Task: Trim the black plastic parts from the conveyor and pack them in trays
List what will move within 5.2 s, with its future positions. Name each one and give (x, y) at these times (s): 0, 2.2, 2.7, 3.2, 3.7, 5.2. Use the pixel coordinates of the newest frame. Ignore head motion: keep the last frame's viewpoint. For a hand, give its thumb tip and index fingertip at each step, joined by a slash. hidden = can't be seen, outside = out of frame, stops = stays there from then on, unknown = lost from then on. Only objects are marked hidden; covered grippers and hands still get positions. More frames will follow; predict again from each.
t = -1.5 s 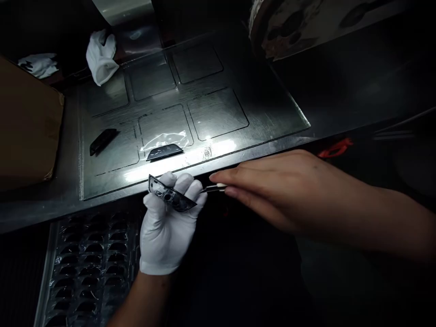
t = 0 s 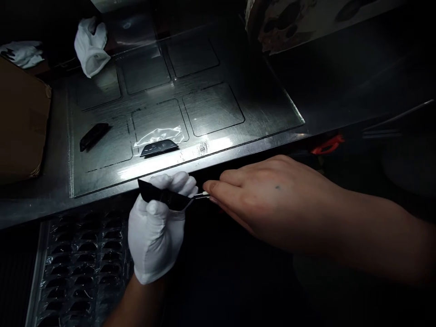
beige utility knife: (204, 194) (263, 99) stops
black plastic part: (164, 195) hidden hidden (194, 186) (161, 182) (156, 127)
orange air blow gun: (327, 145) hidden (365, 230) (338, 145) (331, 142) (331, 142)

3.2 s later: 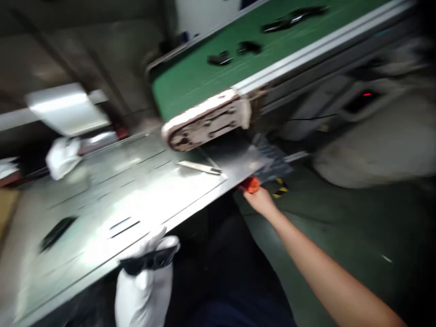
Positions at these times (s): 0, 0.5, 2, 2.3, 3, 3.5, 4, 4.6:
beige utility knife: (201, 168) (201, 168) (201, 168) (166, 193) (184, 183) (184, 172) stops
black plastic part: (148, 260) (115, 269) (117, 210) stops
black plastic part: (125, 227) (125, 227) (125, 227) (125, 227) (125, 227) (119, 221) (83, 320) outside
left hand: (150, 258)/(157, 235) (127, 262)/(125, 241) (54, 257)/(60, 239) (79, 236)/(80, 219) (97, 231)/(99, 216) (102, 233)/(118, 220) (90, 300)/(83, 308) outside
right hand: (239, 190)/(240, 192) (129, 270)/(127, 267) unknown

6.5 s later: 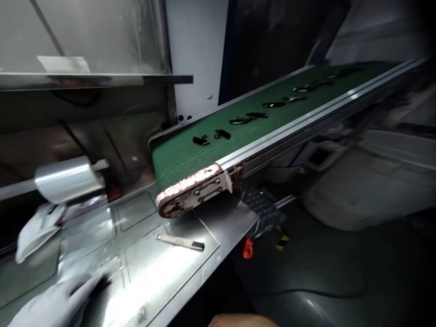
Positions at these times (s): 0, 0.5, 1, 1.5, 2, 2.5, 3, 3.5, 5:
black plastic part: (201, 141) (201, 138) (141, 292) outside outside outside outside outside hidden
small black plastic sprue: hidden (206, 132) (153, 274) outside outside outside outside outside hidden
right hand: outside (197, 131)/(200, 127) (152, 260)/(154, 260) outside outside outside outside outside unknown

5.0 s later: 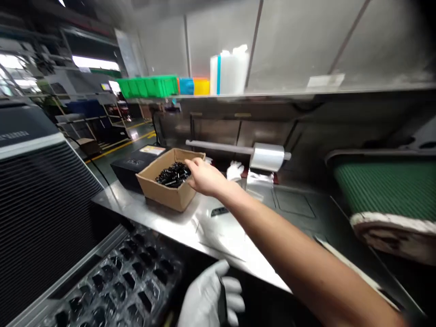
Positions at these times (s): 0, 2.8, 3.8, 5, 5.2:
beige utility knife: (354, 270) (325, 301) (337, 310) (316, 310) (315, 313)
black plastic part: (223, 302) (308, 290) (313, 298) (321, 307) (322, 310)
left hand: (218, 267)/(227, 264) (313, 300)/(307, 285) (313, 298)/(303, 265) (318, 308)/(312, 273) (317, 310)/(313, 277)
right hand: (187, 174)/(182, 159) (312, 305)/(317, 314) (348, 320)/(325, 306) (329, 325)/(303, 298) outside/(303, 301)

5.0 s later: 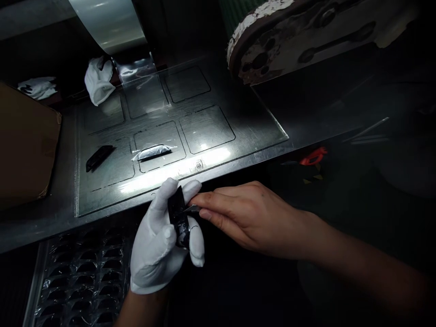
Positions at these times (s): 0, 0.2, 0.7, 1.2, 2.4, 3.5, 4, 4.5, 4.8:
beige utility knife: (195, 209) (197, 210) (201, 214) (208, 216) (208, 220) (209, 215) (207, 216) (225, 187) (207, 194)
black plastic part: (179, 218) (182, 219) (187, 221) (194, 220) (194, 222) (193, 219) (192, 217) (189, 214) (194, 218)
left hand: (174, 224)/(175, 181) (176, 224)/(178, 183) (181, 225)/(184, 186) (187, 221)/(191, 185) (186, 225)/(190, 189) (183, 220)/(187, 188) (182, 216)/(186, 185) (181, 212)/(186, 181) (189, 220)/(201, 193)
right hand: (203, 216)/(185, 204) (204, 217)/(188, 206) (211, 222)/(193, 213) (217, 223)/(197, 214) (218, 226)/(199, 216) (219, 223)/(202, 210) (216, 222)/(202, 210) (235, 197)/(210, 181) (221, 199)/(201, 187)

